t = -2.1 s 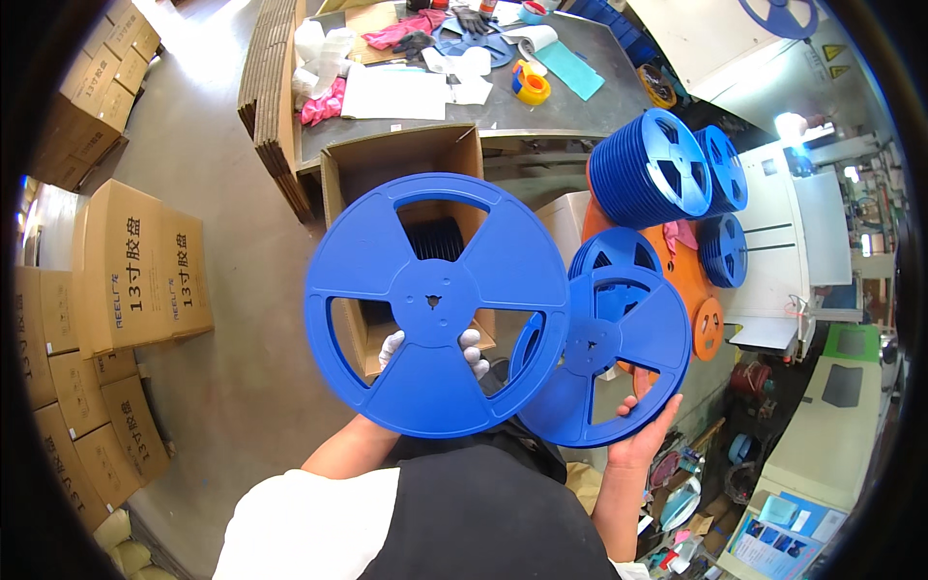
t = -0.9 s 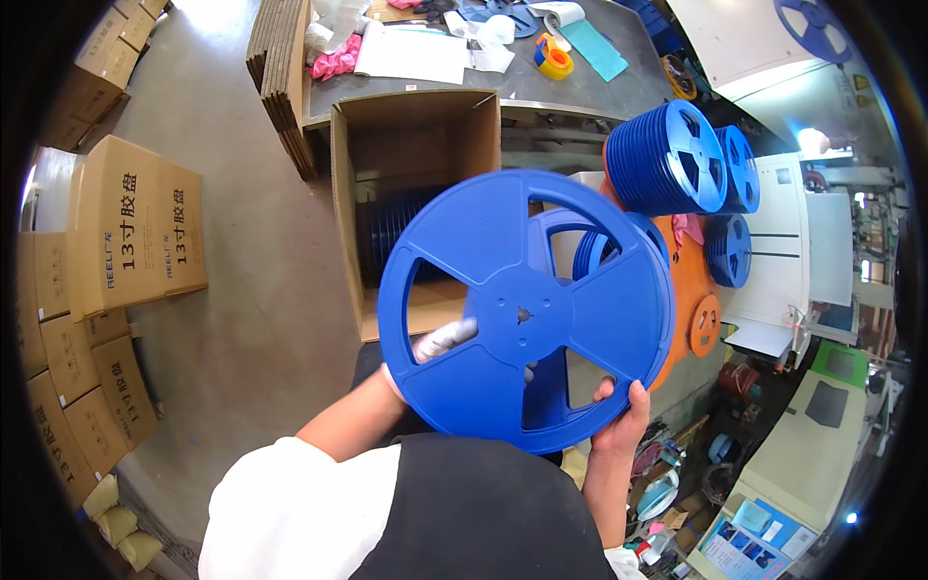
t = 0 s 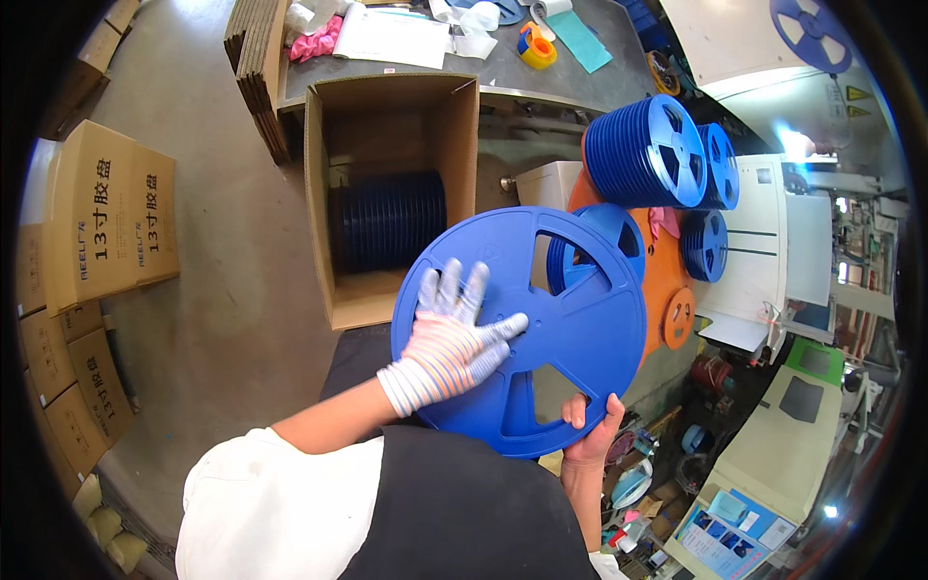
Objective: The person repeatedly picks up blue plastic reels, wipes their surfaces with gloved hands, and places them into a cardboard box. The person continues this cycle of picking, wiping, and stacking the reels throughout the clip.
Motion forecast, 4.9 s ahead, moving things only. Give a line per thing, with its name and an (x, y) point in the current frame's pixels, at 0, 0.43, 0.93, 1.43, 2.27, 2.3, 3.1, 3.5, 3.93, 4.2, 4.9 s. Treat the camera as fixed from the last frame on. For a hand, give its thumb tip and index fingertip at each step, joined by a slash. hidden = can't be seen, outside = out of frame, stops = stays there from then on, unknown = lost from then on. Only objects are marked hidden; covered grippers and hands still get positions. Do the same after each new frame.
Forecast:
blue plastic reel: (519, 328) (522, 324) (511, 283) (317, 234) hidden hidden hidden hidden hidden hidden hidden
blue plastic reel: (529, 335) (525, 333) (564, 298) (561, 332) (558, 308) (554, 309) (508, 321) (544, 301) (550, 278) (476, 267) (462, 241)
left hand: (491, 341)/(514, 311) (439, 284)/(429, 236) (393, 251)/(403, 243) (324, 249)/(309, 227) (377, 234)/(360, 205) (380, 232)/(364, 202) (534, 375)/(558, 336) (426, 239)/(417, 203) (521, 324)/(513, 263) (432, 290)/(500, 289) (434, 260)/(488, 258)
right hand: (618, 395)/(593, 381) (617, 390)/(597, 376) (641, 344)/(606, 326) (609, 358)/(594, 347) (633, 374)/(620, 370) (631, 375)/(618, 372) (598, 377)/(582, 384) (618, 370)/(606, 368) (614, 380)/(571, 324) (621, 367)/(617, 335) (604, 358)/(588, 339)

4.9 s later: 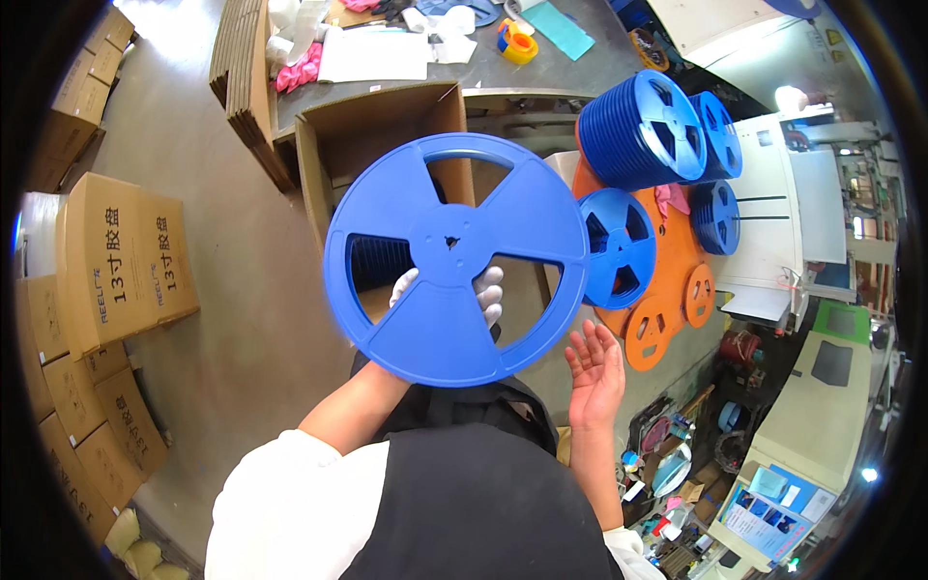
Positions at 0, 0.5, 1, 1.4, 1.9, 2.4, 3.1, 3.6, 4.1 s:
blue plastic reel: (452, 244) (343, 257) (346, 240) (346, 240) hidden hidden hidden hidden hidden
blue plastic reel: (613, 248) (613, 248) (613, 248) (613, 248) (613, 248) (596, 254) (622, 219) (532, 249) (528, 237)
short stack of blue plastic reels: (608, 251) (608, 251) (608, 251) (608, 251) (608, 251) (590, 254) (608, 227) (538, 250) (533, 238)
left hand: (429, 266)/(483, 257) (350, 275)/(351, 264) (325, 264)/(332, 272) (340, 319)/(342, 323) (354, 341)/(355, 347) (404, 331)/(399, 333) (381, 317)/(378, 310) (351, 213)/(347, 184) (586, 260)/(602, 196)
right hand: (617, 345)/(599, 327) (574, 336)/(555, 325) (536, 342)/(519, 338) (529, 330)/(524, 326) (578, 313)/(612, 280) (584, 319)/(587, 304) (584, 272)/(584, 268) (673, 295)/(643, 300) (678, 299)/(638, 305)

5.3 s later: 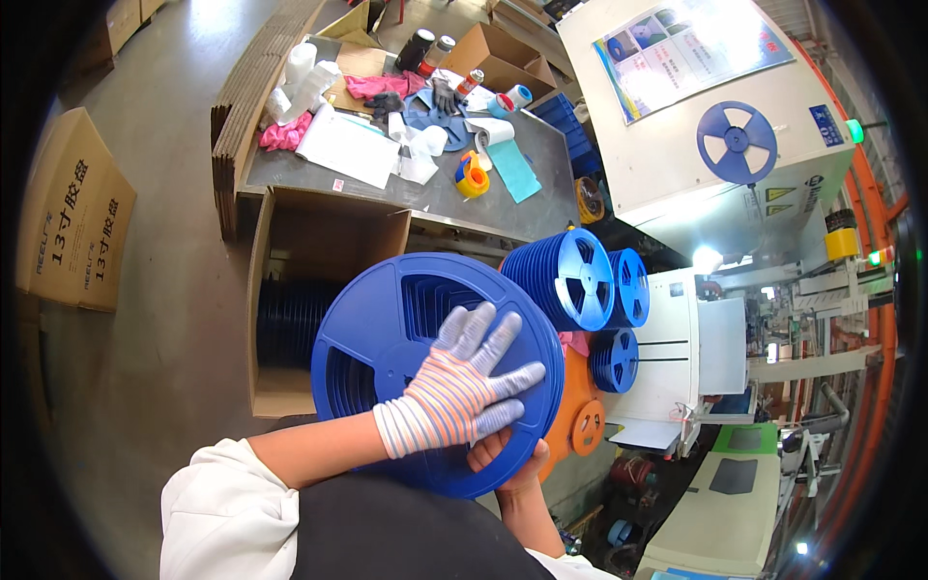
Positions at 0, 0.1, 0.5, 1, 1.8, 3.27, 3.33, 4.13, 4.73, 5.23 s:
blue plastic reel: (435, 374) (433, 375) (435, 378) (452, 387) (456, 392) (444, 359) (438, 359) (371, 330) (348, 313) (300, 339)
blue plastic reel: hidden hidden hidden hidden hidden hidden hidden (553, 407) (506, 402) (505, 397)
short stack of blue plastic reels: (441, 376) (439, 377) (439, 379) (454, 390) (459, 399) (454, 374) (449, 372) (538, 408) (499, 407) (498, 399)
left hand: (505, 393)/(528, 357) (503, 377)/(524, 342) (512, 390)/(532, 351) (412, 361)/(413, 321) (419, 429)/(437, 397) (392, 391)/(387, 351) (415, 404)/(396, 350) (340, 353)/(391, 351) (329, 332)/(365, 328) (288, 359)/(317, 355)
right hand: (546, 442)/(510, 449) (545, 440)/(509, 449) (547, 440)/(505, 428) (567, 445)/(534, 449) (563, 442)/(533, 446) (566, 415)/(532, 418) (551, 415)/(517, 415) (501, 415)/(507, 412) (454, 433)/(469, 423) (443, 413)/(459, 392)

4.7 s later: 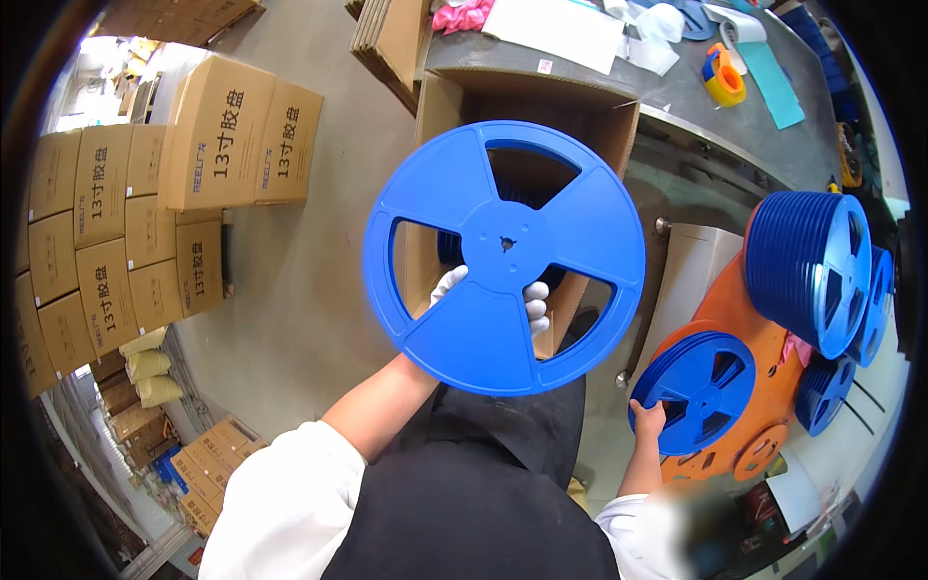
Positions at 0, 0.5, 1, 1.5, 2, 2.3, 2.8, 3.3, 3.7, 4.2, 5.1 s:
blue plastic reel: (506, 245) (453, 260) (424, 300) (553, 224) (575, 217) (578, 231) (580, 236) (571, 227) (571, 227) (571, 227) hidden
long row of blue plastic reels: (502, 232) (502, 232) (512, 221) (502, 216) (511, 214) (509, 217) (511, 222) (506, 215) (509, 218) stops
left hand: (473, 268)/(529, 272) (431, 284)/(476, 282) (427, 326)/(435, 312) (550, 243)/(553, 236) (469, 252)/(459, 232) (481, 259)/(461, 229) (472, 320)/(466, 295) (445, 352)/(444, 324) (441, 354)/(441, 327) (445, 341)/(445, 310) (476, 311)/(474, 269)
right hand: (630, 402)/(653, 396) (623, 384)/(653, 368) (543, 267)/(579, 258) (517, 288)/(529, 266) (552, 226)/(575, 203) (540, 270)/(567, 247) (557, 265)/(579, 235) (543, 238)/(566, 215) (513, 256)/(525, 228) (611, 408)/(649, 395) (643, 385)/(663, 377)

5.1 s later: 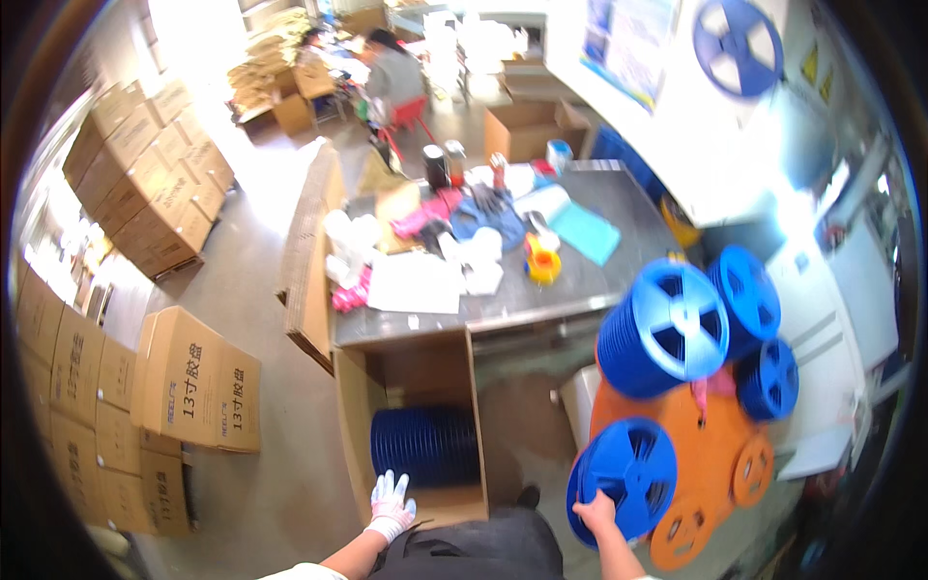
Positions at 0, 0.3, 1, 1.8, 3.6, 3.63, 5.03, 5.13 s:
blue plastic reel: (629, 476) (547, 457) (358, 478) (333, 477) (396, 469) (401, 467) (377, 469) (326, 459)
short stack of blue plastic reels: (619, 483) (582, 441) (388, 466) (350, 464) (409, 475) (415, 474) (390, 484) (393, 489)
left hand: (412, 504)/(402, 476) (387, 496)/(372, 475) (341, 491)/(328, 474) (393, 485)/(357, 436) (351, 469)/(346, 459) (350, 471)/(345, 460) (385, 501)/(387, 457) (326, 493)/(355, 465)
right hand: (574, 507)/(592, 493) (601, 457)/(592, 449) (420, 488)/(403, 480) (400, 529)/(401, 522) (491, 552)/(483, 546) (504, 546)/(490, 544) (366, 541)/(383, 505) (387, 536)/(399, 507)

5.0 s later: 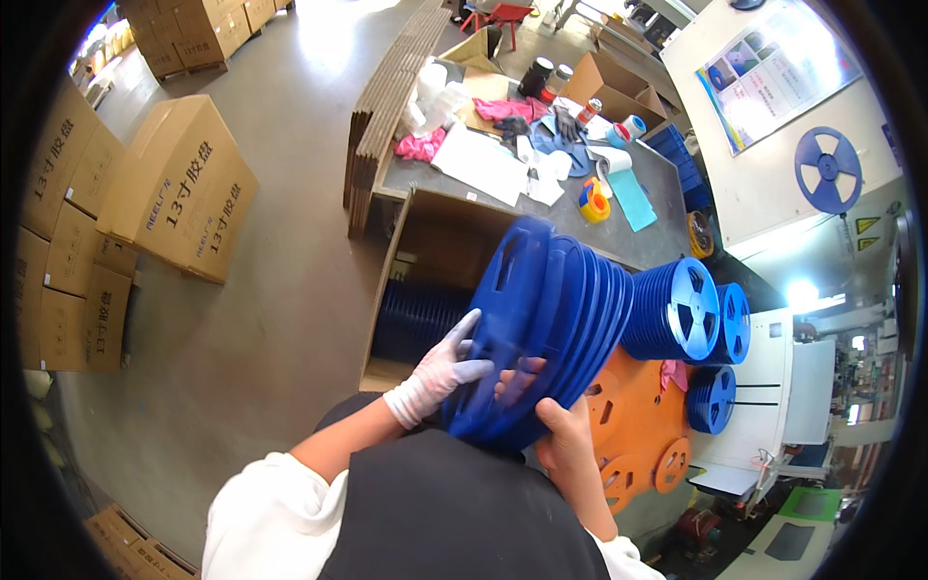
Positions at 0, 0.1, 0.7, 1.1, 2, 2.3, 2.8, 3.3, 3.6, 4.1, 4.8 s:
blue plastic reel: (500, 326) (432, 303) (397, 282) (355, 274) (337, 280) (368, 308) (471, 294) (497, 273) (497, 273) (497, 273) hidden
short stack of blue plastic reels: (560, 341) (548, 348) (548, 358) (573, 349) (582, 340) (582, 358) (568, 413) (577, 402) (572, 389) (564, 382) (546, 376)
left hand: (493, 364)/(475, 318) (441, 344)/(460, 317) (374, 304)/(432, 295) (319, 306)/(397, 298) (313, 305)/(367, 289) (364, 326)/(378, 317) (463, 303)/(470, 314) (457, 320)/(448, 326) (499, 327)/(504, 307) (538, 375)/(550, 355) (543, 388)/(565, 359)
right hand: (539, 400)/(529, 365) (560, 395)/(547, 368) (621, 388)/(582, 379) (681, 418)/(643, 411) (686, 405)/(658, 403) (679, 403)/(649, 397) (632, 445)/(604, 439) (643, 432)/(615, 429) (662, 434)/(637, 436) (664, 441)/(629, 451) (649, 430)/(614, 436)

